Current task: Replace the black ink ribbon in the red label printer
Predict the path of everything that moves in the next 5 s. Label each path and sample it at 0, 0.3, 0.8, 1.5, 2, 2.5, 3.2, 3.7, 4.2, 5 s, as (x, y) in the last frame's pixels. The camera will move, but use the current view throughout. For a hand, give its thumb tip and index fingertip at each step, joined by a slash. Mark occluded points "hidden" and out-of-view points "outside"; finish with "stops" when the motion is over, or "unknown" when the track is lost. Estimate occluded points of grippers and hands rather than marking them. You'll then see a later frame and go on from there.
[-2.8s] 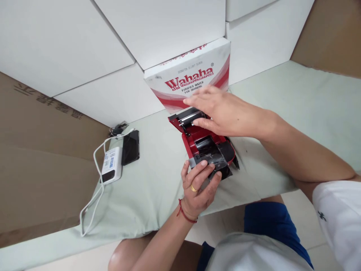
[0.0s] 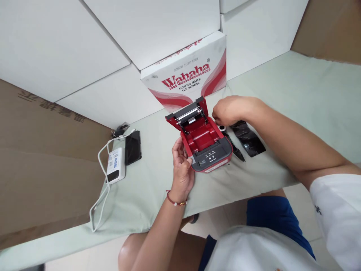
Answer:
black ink ribbon roll: (247, 135) (261, 142) stops
black ink ribbon roll: (233, 146) (235, 141) (232, 115) (205, 149) (205, 149) (204, 148) (204, 148) (204, 156) (205, 149) (223, 149)
left hand: (193, 156)/(182, 138) (193, 156)/(183, 139) (193, 157)/(183, 139) (191, 157)/(182, 139) (190, 157)/(181, 140) (184, 162)/(170, 141) (192, 157)/(170, 138) (194, 157)/(169, 134) (192, 156)/(177, 137) (192, 156)/(182, 138)
right hand: (216, 123)/(221, 122) (224, 130)/(221, 127) (232, 119)/(223, 114) (201, 139)/(201, 137) (200, 139)/(200, 140) unknown

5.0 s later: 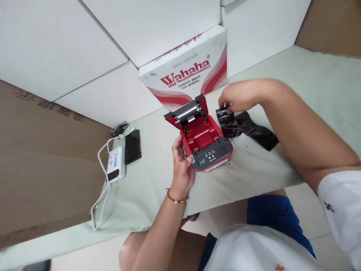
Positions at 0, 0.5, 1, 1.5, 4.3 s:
black ink ribbon roll: (256, 130) (256, 132) (237, 141) (211, 154) (209, 150)
black ink ribbon roll: (223, 149) (236, 148) stops

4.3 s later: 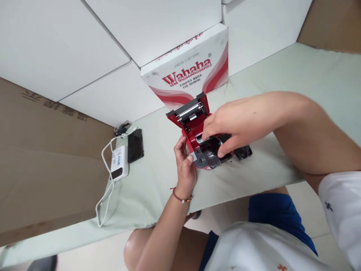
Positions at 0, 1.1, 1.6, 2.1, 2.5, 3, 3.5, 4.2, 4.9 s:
black ink ribbon roll: (212, 148) (203, 103) (256, 132) stops
black ink ribbon roll: (243, 152) (243, 152) (243, 152) (231, 123) (214, 148) (207, 144) (207, 148) (207, 148) (211, 160)
left hand: (191, 155)/(184, 139) (191, 156)/(185, 139) (191, 155)/(185, 139) (191, 156)/(185, 139) (191, 155)/(185, 139) (191, 155)/(185, 139) (195, 159)/(184, 139) (207, 172)/(203, 156) (194, 154)/(168, 132)
right hand: (221, 153)/(221, 147) (218, 85)/(212, 93) (230, 121)/(232, 116) (230, 110)/(230, 112) (213, 132)/(206, 134) (210, 136)/(208, 137) (194, 118)/(183, 109) unknown

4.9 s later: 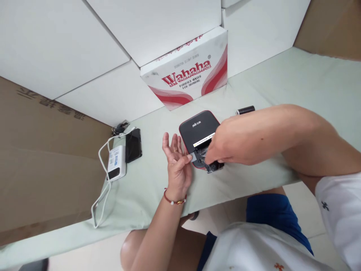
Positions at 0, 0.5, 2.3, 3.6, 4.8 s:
black ink ribbon roll: (246, 111) (246, 111) (243, 122) (213, 150) (214, 152)
black ink ribbon roll: (210, 160) (209, 147) (240, 147) stops
left hand: (193, 155)/(168, 132) (194, 153)/(179, 135) (193, 153)/(183, 137) (193, 154)/(183, 137) (193, 156)/(174, 136)
right hand: (223, 156)/(225, 163) (208, 132)/(207, 133) (241, 108)/(239, 105) (203, 133)/(206, 137) (211, 132)/(215, 140)

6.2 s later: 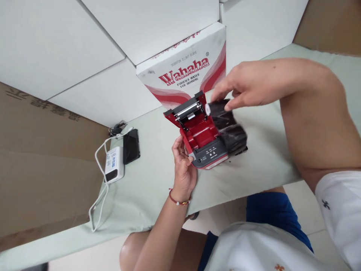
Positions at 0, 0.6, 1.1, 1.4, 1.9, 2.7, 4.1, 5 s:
black ink ribbon roll: (226, 122) (250, 140) stops
black ink ribbon roll: (241, 150) (233, 136) (217, 148) (204, 148) (204, 146) (204, 146) (205, 145) (214, 123)
left hand: (193, 154)/(182, 137) (193, 155)/(182, 138) (192, 154)/(181, 138) (192, 154)/(181, 138) (193, 155)/(181, 138) (178, 153)/(172, 138) (194, 154)/(174, 135) (188, 156)/(183, 142)
right hand: (223, 107)/(211, 106) (229, 127)/(223, 123) (212, 130)/(208, 128) (204, 133)/(200, 132) (192, 125)/(191, 131) (195, 120)/(185, 111) (218, 138)/(216, 147) (221, 105)/(209, 102)

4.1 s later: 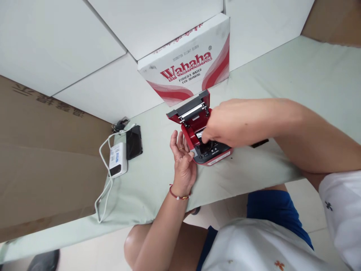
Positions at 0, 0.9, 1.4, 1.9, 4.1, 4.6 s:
black ink ribbon roll: (259, 142) (259, 142) hidden hidden (208, 146) (208, 146)
black ink ribbon roll: (206, 141) (216, 118) (232, 115) (232, 115) hidden hidden
left hand: (195, 151)/(176, 131) (190, 152)/(184, 138) (190, 151)/(185, 138) (190, 152)/(184, 139) (187, 149)/(184, 139) (189, 151)/(177, 134)
right hand: (220, 134)/(218, 144) (223, 101)/(211, 97) unknown

